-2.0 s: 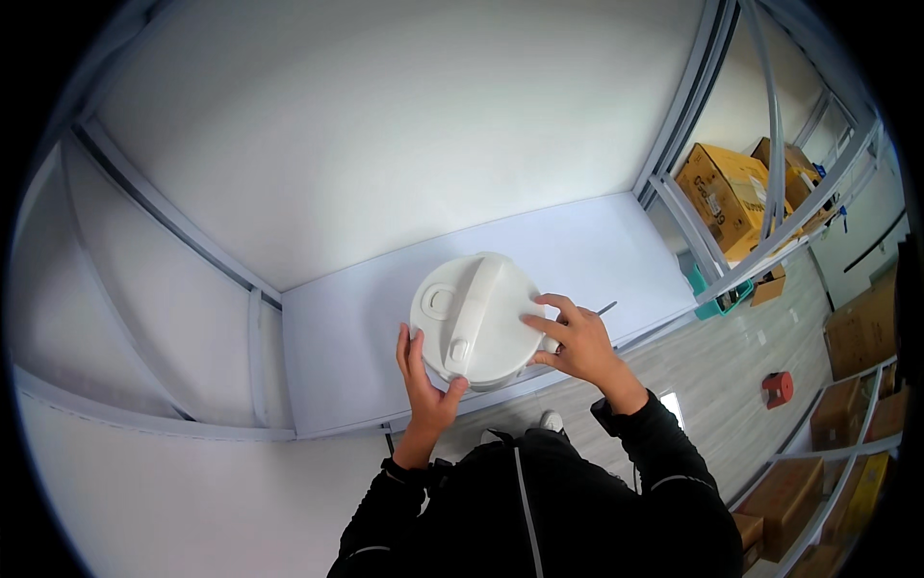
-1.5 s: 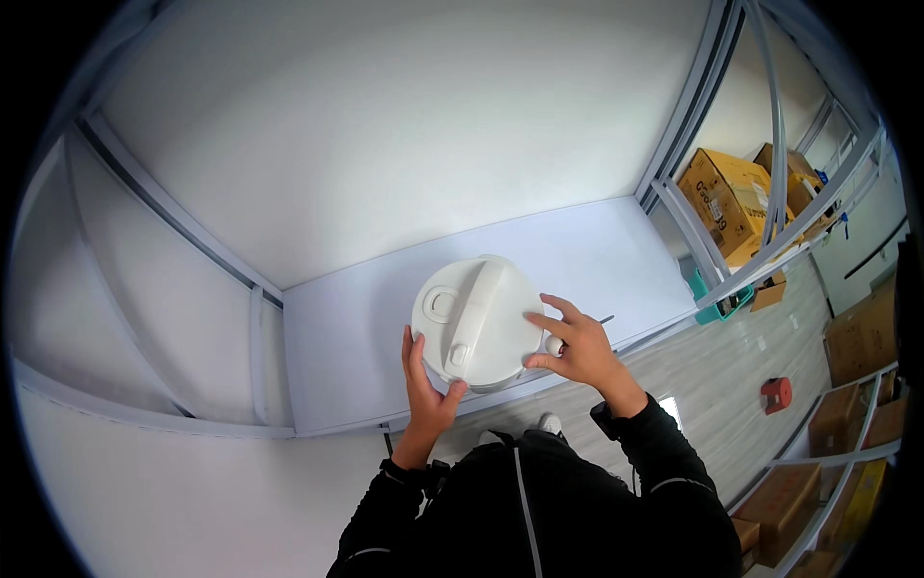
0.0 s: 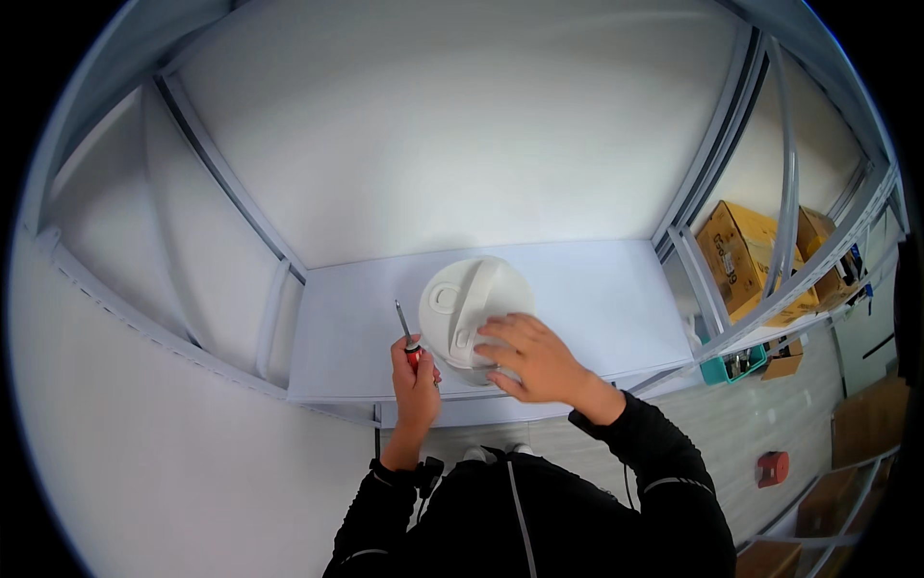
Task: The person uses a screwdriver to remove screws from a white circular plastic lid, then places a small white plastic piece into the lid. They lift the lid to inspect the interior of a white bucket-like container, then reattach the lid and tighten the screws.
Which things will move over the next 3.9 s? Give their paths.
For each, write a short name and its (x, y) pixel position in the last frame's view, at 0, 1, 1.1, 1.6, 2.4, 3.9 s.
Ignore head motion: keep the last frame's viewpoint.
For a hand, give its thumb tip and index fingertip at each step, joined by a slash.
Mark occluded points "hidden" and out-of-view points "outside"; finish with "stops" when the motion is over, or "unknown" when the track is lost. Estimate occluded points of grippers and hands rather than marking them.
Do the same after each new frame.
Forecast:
white round plastic lid: (475, 311) (470, 313) (470, 313) (468, 308) (531, 279) (620, 329)
red-striped screwdriver: (411, 348) (426, 361) (426, 361) (414, 362) (423, 356) (568, 336)
left hand: (431, 354)/(418, 339) (467, 375)/(429, 349) (463, 377)/(425, 348) (459, 373)/(420, 346) (462, 365)/(431, 345) (580, 344)/(569, 335)
right hand: (495, 377)/(480, 349) (455, 345)/(468, 319) (454, 344)/(470, 321) (449, 339)/(467, 316) (542, 297)/(546, 267) (652, 338)/(650, 316)

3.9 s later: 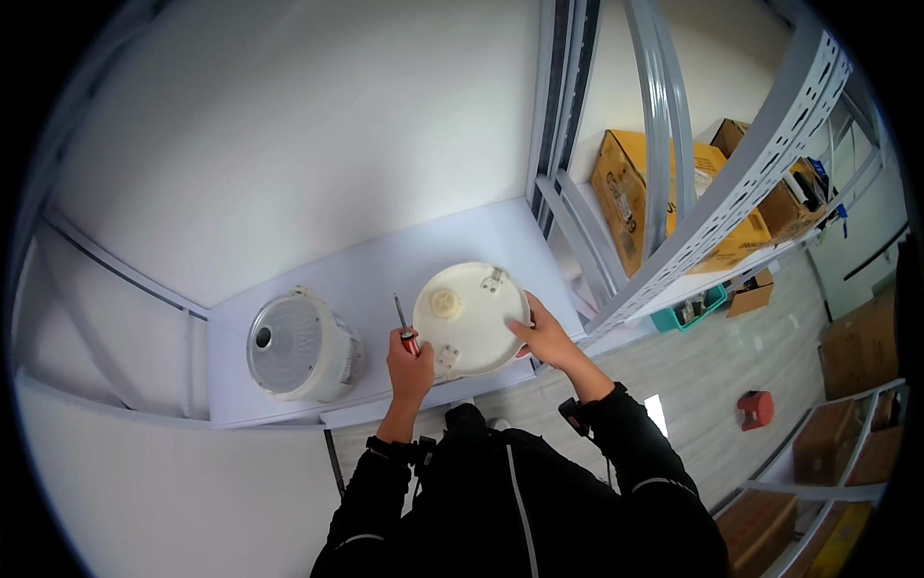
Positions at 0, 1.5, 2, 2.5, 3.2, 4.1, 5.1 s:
white round plastic lid: (471, 318) (471, 297) (478, 311) (480, 313) (476, 320) (468, 329) (465, 326)
red-striped screwdriver: (409, 337) (471, 333) (422, 318) (431, 321) (431, 327) (411, 333) (406, 329)
small cream plastic cap: (446, 303) (444, 296) (452, 301) (459, 303) (461, 311) (549, 301) (547, 308)
left hand: (424, 343)/(412, 335) (479, 340)/(468, 321) (442, 326)/(428, 326) (445, 327)/(435, 323) (443, 331)/(432, 325) (424, 335)/(415, 334) (420, 331)/(412, 331)
right hand: (510, 324)/(514, 294) (491, 343)/(491, 322) (510, 338)/(506, 321) (459, 320)/(469, 288) (464, 327)/(455, 301) (545, 308)/(549, 291) (556, 304)/(558, 302)

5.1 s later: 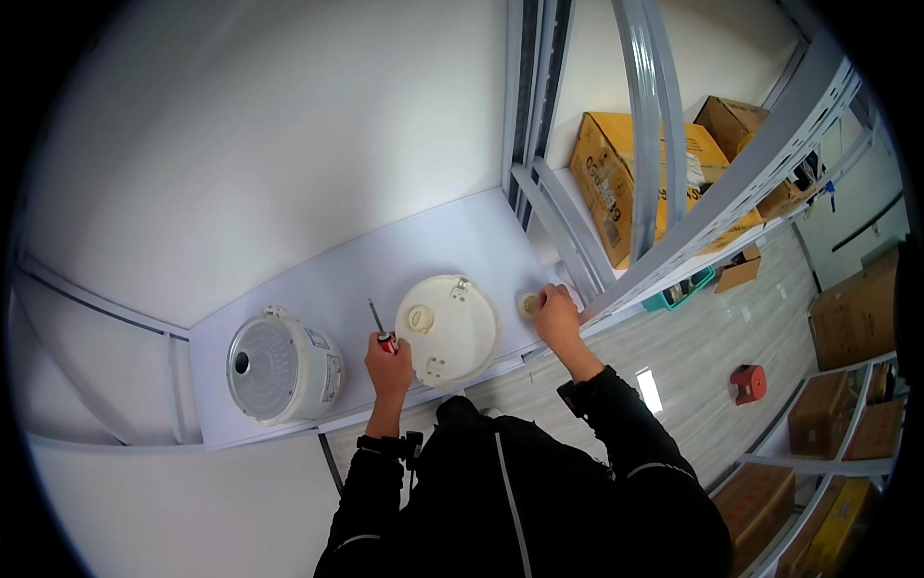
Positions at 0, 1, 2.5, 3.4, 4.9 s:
white round plastic lid: (446, 329) (442, 330) (438, 326) (428, 333) (435, 324)
red-striped screwdriver: (385, 338) (383, 343) (507, 302) (502, 321) (481, 335)
thin white sealing ring: (540, 305) (532, 324) hidden hidden (524, 318)
left hand: (400, 339)/(392, 339) (397, 342)/(387, 343) (470, 353)/(467, 326) (474, 353)/(454, 320) (476, 356)/(468, 321)
right hand: (540, 298)/(542, 297) (530, 342)/(530, 330) (518, 328)/(521, 300) (512, 334)/(517, 309) (476, 357)/(481, 335)

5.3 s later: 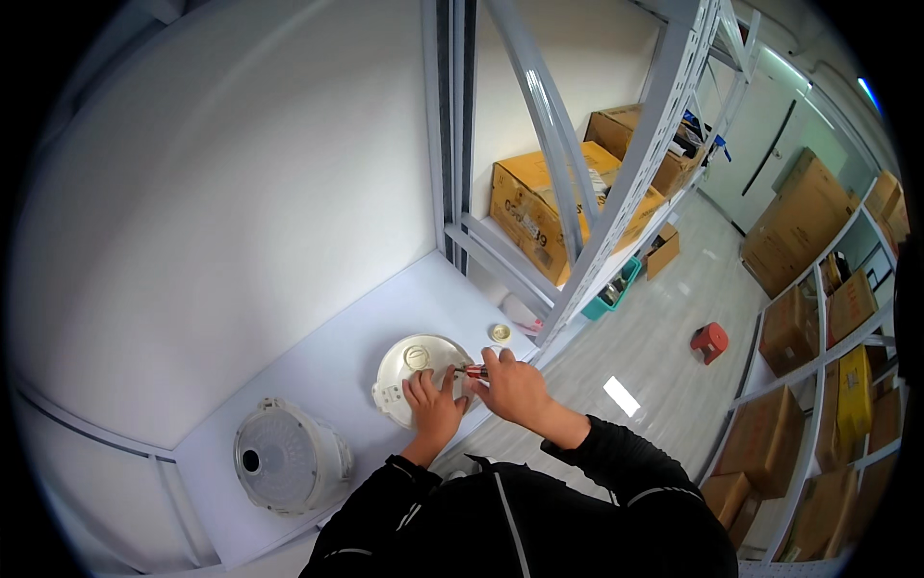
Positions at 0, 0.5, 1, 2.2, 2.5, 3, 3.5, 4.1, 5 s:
red-striped screwdriver: (476, 371) (484, 370) (481, 373) (470, 365) (473, 366) (469, 364) (473, 359) (468, 359) (507, 351)
left hand: (464, 399)/(452, 369) (468, 398)/(457, 368) (470, 399)/(458, 368) (466, 391)/(452, 366) (466, 391)/(453, 366) (465, 387)/(452, 367) (467, 384)/(452, 365) (462, 371)/(454, 369) (459, 370)/(449, 371)
right hand: (485, 380)/(486, 361) (490, 375)/(497, 355) (483, 384)/(488, 360) (470, 381)/(471, 352) (475, 382)/(477, 355) (464, 374)/(470, 346) (477, 371)/(484, 344) (467, 370)/(469, 344) (504, 358)/(515, 335)

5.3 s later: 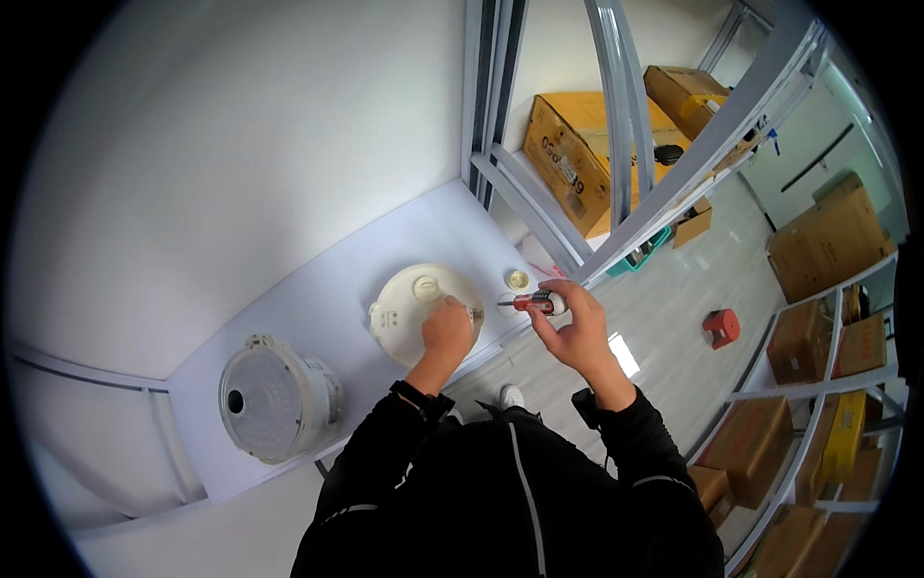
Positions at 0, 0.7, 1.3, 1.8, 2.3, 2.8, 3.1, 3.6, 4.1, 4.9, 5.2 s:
red-striped screwdriver: (534, 302) (556, 282) (586, 300) (582, 302) (540, 309) (487, 307) (483, 304) (480, 303) (473, 303) stops
left hand: (465, 311)/(452, 311) (485, 301)/(477, 303) (500, 309)/(500, 307) (481, 304)/(467, 290) (471, 318)/(443, 306) (468, 326)/(451, 312) stops
right hand: (530, 309)/(545, 285) (552, 289)/(561, 267) (582, 309)/(591, 284) (579, 312)/(585, 290) (541, 321)/(544, 296) (494, 317)/(491, 293) (490, 314)/(488, 289) (488, 313)/(478, 293) (476, 314)/(470, 290) stops

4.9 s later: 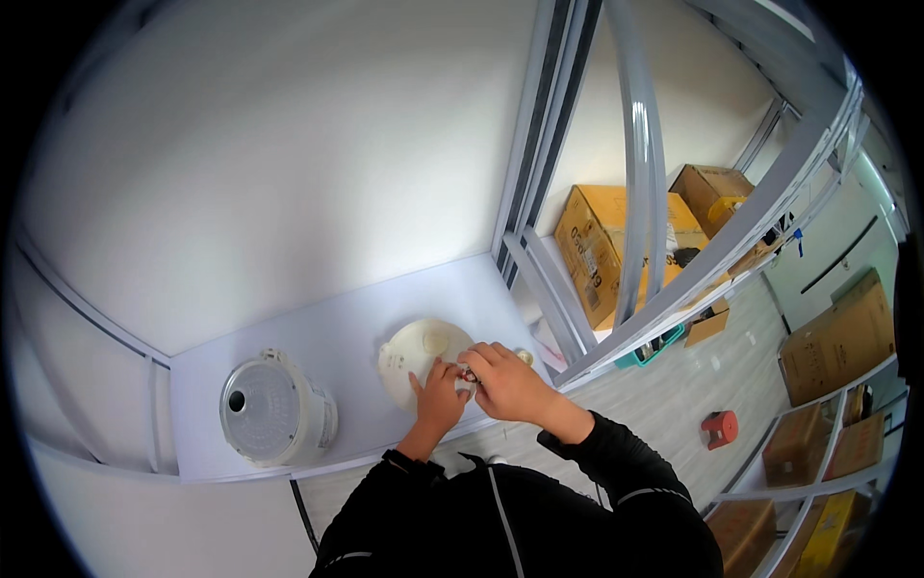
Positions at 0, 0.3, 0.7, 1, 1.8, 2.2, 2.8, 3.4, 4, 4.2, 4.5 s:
red-striped screwdriver: (471, 376) (475, 375) (473, 372) (473, 371) (480, 368) (478, 368) (477, 369) (474, 370) (478, 367) (490, 355) (526, 336)
left hand: (466, 393)/(461, 373) (466, 395)/(461, 374) (466, 394)/(462, 373) (467, 395)/(464, 369) (469, 393)/(461, 364) (463, 372)/(461, 365) (461, 369)/(459, 362) (459, 368)/(456, 363) (460, 363)/(455, 361) (461, 365)/(456, 362) (483, 370)/(478, 367)
right hand: (470, 383)/(465, 359) (472, 381)/(471, 358) (467, 378)/(469, 355) (473, 383)/(475, 361) (482, 379)/(485, 357) (480, 379)/(484, 362) (477, 375)/(478, 354) (481, 382)/(475, 360) (480, 377)/(477, 353) (495, 366)/(495, 344) (528, 356)/(541, 333)

